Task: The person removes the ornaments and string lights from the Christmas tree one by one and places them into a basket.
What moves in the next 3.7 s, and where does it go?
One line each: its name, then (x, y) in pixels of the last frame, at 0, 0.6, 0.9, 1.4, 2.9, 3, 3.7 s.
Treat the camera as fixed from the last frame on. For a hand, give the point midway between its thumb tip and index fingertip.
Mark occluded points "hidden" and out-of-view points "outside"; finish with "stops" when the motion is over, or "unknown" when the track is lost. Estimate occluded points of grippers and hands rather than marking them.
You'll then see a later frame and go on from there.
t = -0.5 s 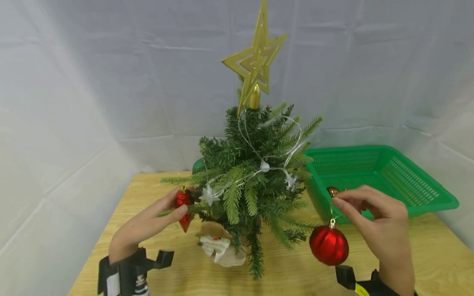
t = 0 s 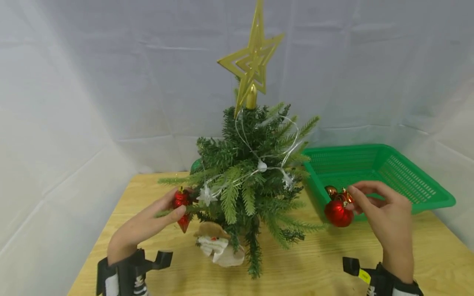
ribbed red bauble: (339, 212) (343, 202) (349, 199) (344, 206) (329, 200) stops
left hand: (178, 192) (179, 192) (180, 193) (187, 199) stops
right hand: (341, 186) (345, 182) (342, 185) (340, 198) (325, 201) (324, 201) (285, 206)

